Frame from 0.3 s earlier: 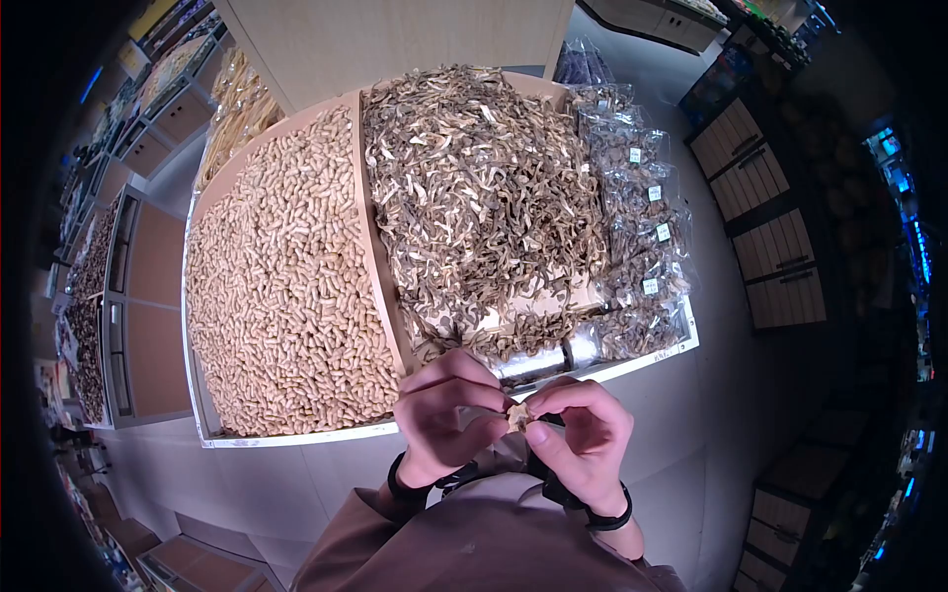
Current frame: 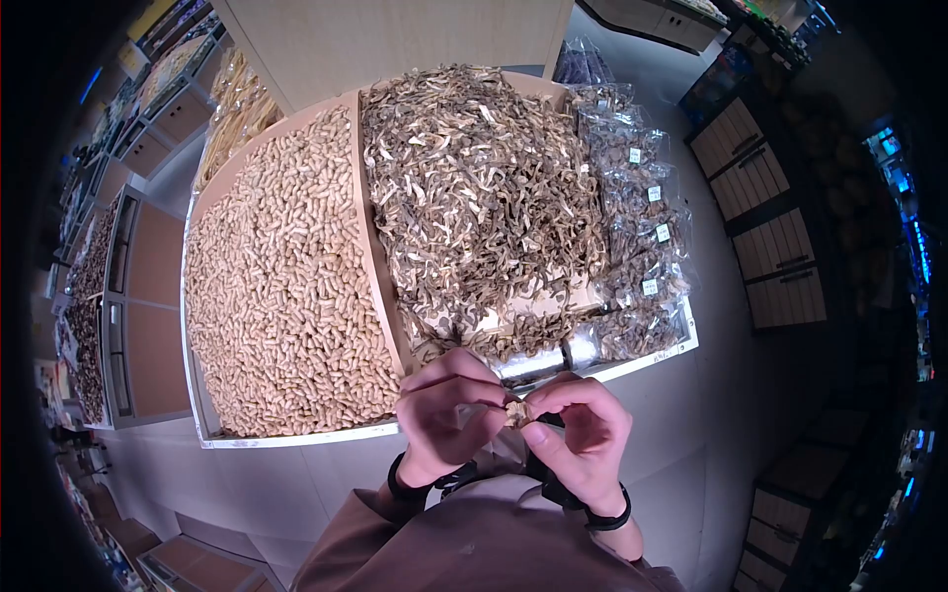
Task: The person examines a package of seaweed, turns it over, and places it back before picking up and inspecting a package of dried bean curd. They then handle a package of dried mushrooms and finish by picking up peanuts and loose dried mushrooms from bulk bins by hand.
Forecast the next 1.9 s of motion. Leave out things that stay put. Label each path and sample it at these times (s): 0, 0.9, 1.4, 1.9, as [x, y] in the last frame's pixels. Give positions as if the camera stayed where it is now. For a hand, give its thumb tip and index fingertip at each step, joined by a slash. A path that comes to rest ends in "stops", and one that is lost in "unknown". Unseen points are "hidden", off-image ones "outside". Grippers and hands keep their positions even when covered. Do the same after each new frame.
dried mushroom slice: [515, 413] [476, 334] hidden hidden
left hand: [502, 407]/[502, 398] [459, 313]/[469, 314] [419, 290]/[427, 290] [491, 346]/[486, 322]
right hand: [520, 430]/[531, 403] [484, 342]/[485, 319] [476, 345]/[473, 324] [496, 345]/[507, 311]

